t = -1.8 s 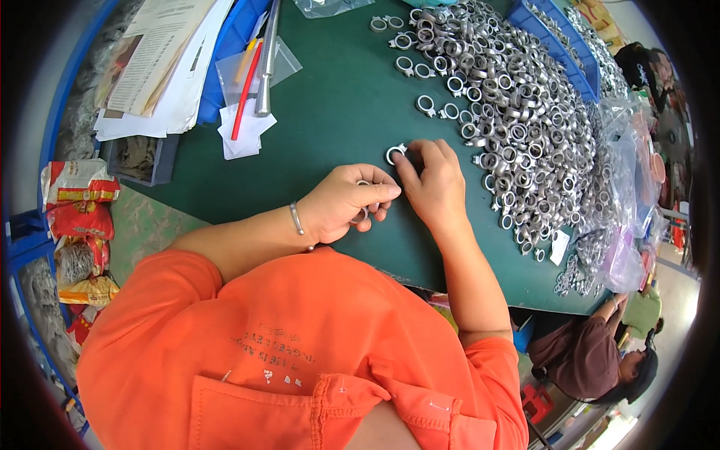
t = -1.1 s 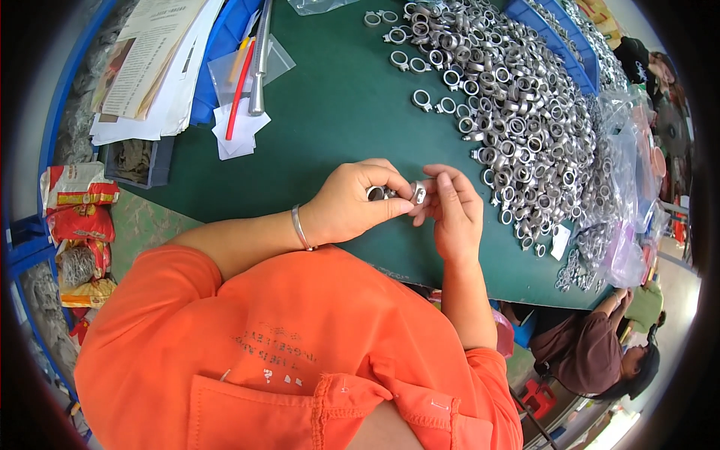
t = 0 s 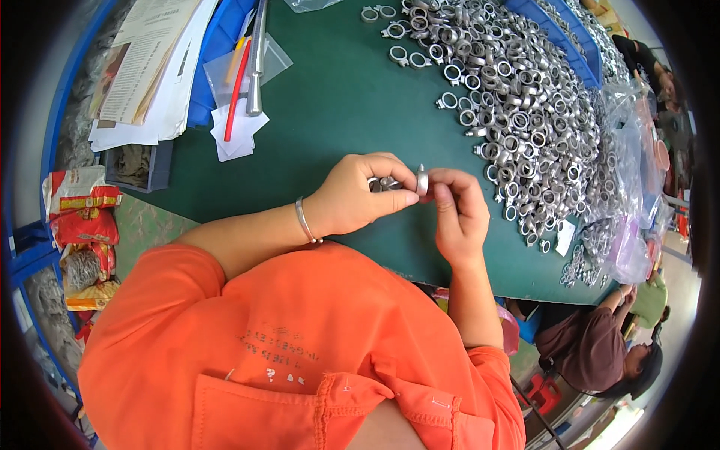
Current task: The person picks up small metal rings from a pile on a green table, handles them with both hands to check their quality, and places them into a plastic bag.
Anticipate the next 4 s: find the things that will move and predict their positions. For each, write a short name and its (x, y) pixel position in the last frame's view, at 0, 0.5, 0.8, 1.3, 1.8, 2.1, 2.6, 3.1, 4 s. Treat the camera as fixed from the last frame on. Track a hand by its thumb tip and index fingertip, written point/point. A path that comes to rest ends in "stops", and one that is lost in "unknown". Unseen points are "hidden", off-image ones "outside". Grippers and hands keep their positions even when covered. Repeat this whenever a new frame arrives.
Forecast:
bunch of silver rings: (382, 184) (375, 180) (381, 186) (381, 182) (383, 181) (385, 194) (375, 176) (368, 171) (383, 178)
silver metal ring: (422, 181) (449, 178) hidden hidden hidden hidden hidden hidden hidden
silver metal ring: (448, 100) (448, 100) (449, 101) (440, 139) (426, 182) (424, 194) (414, 195) (405, 196) (453, 158)
left hand: (411, 196)/(414, 193) (400, 192)/(399, 188) (405, 199)/(402, 195) (408, 194)/(404, 192) (413, 190)/(412, 188) (410, 208)/(413, 200) (398, 190)/(396, 181) (394, 179)/(392, 174) (409, 185)/(410, 184)
right hand: (427, 190)/(433, 179) (458, 184)/(472, 159) (453, 111)/(452, 104) (453, 139)/(448, 129) (426, 183)/(416, 182) (434, 187)/(424, 180) (437, 215)/(445, 204) (404, 211)/(431, 184) (452, 175)/(457, 170)

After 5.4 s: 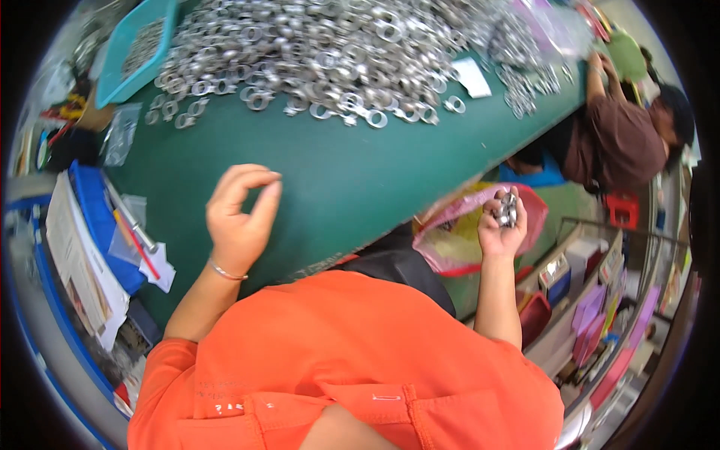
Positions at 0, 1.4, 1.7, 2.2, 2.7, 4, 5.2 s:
silver metal ring: hidden (365, 179) (339, 175) (322, 182) (316, 181) hidden hidden
silver metal ring: hidden hidden hidden (401, 118) (353, 168) (355, 181) hidden
left hand: (269, 185)/(272, 181) (351, 189)/(349, 180) (321, 167)/(339, 172) (342, 179)/(342, 179) (335, 175)/(340, 175) (341, 196)/(346, 195) unknown
right hand: (519, 202)/(512, 187) (363, 198)/(380, 181) (350, 207)/(340, 198) (399, 128)/(403, 128) (358, 182)/(358, 174) (356, 193)/(351, 176) (429, 59)/(428, 54)

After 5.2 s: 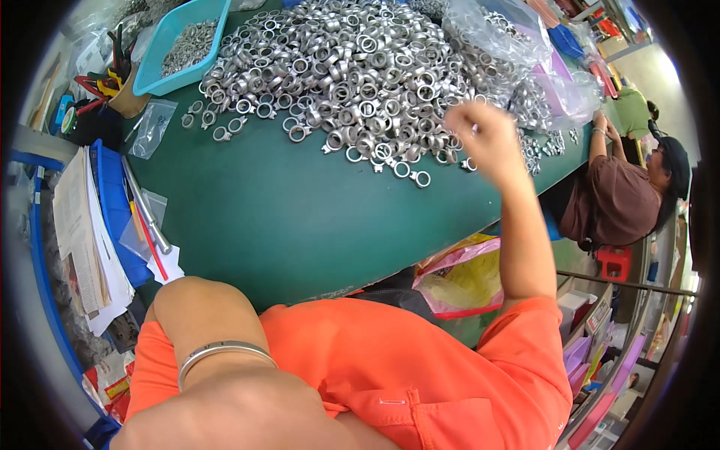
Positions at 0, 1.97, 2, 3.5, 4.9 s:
silver metal ring: (402, 170) (376, 195) (373, 199) hidden hidden
right hand: (455, 121)/(455, 116) (387, 203)/(389, 200) (379, 214)/(381, 209) (364, 223)/(362, 218) (351, 236)/(345, 209)

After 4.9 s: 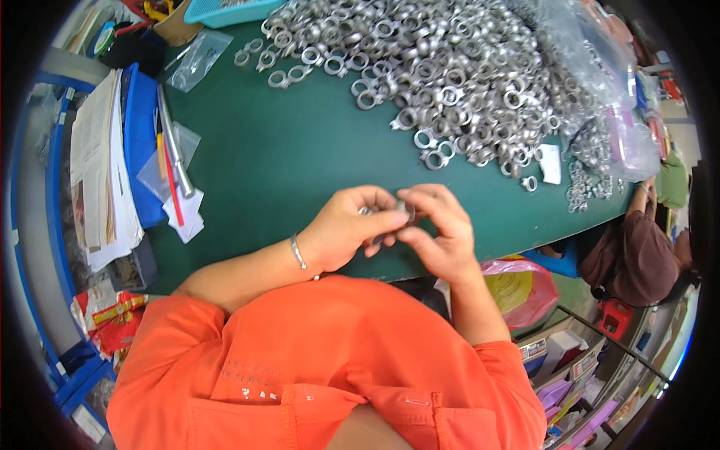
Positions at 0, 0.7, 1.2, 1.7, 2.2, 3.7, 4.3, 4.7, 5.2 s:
bunch of silver rings: (371, 214) (368, 224) (365, 215) (366, 218) (371, 238) (369, 237) (363, 209) (361, 204) (367, 229)
silver metal ring: hidden hidden (406, 198) (406, 208) (384, 224) hidden hidden hidden hidden
silver metal ring: (446, 150) (446, 150) (446, 150) (446, 150) (446, 150) (383, 232) hidden hidden hidden
silver metal ring: (424, 139) (424, 139) (424, 139) (424, 139) (424, 139) (424, 139) (401, 196) (399, 202) (375, 230)
left hand: (400, 213)/(398, 216) (384, 194)/(383, 201) (393, 202)/(396, 206) (394, 222)/(395, 217) (384, 197)/(395, 219) (383, 207)/(389, 213) (393, 207)/(393, 205) (387, 208)/(390, 204) (380, 201)/(385, 206)
right hand: (401, 226)/(405, 196) (488, 121)/(485, 111) (406, 213)/(404, 206) (420, 202)/(414, 191) (438, 205)/(423, 196) (431, 169)/(426, 158) (412, 201)/(415, 187) (401, 220)/(412, 190) (427, 122)/(436, 118)

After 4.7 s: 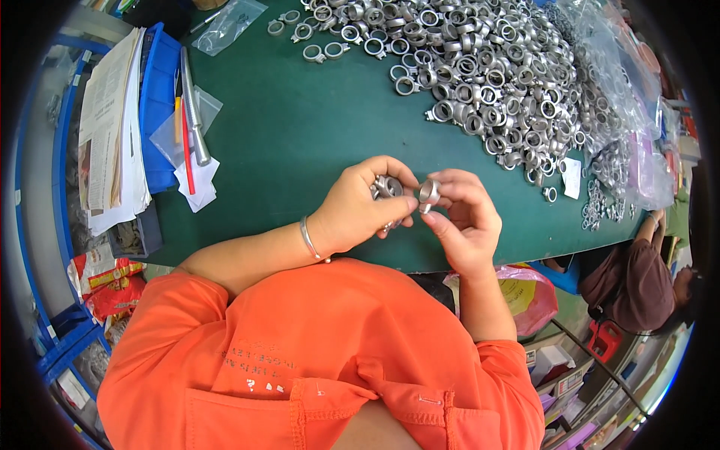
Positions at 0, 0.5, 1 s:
bunch of silver rings: (386, 191) (388, 218) (384, 195)
silver metal ring: (429, 195) (398, 220) hidden
silver metal ring: hidden (468, 125) (425, 189)
right hand: (426, 213)/(441, 184) (459, 117)/(469, 115) (424, 202)/(435, 183)

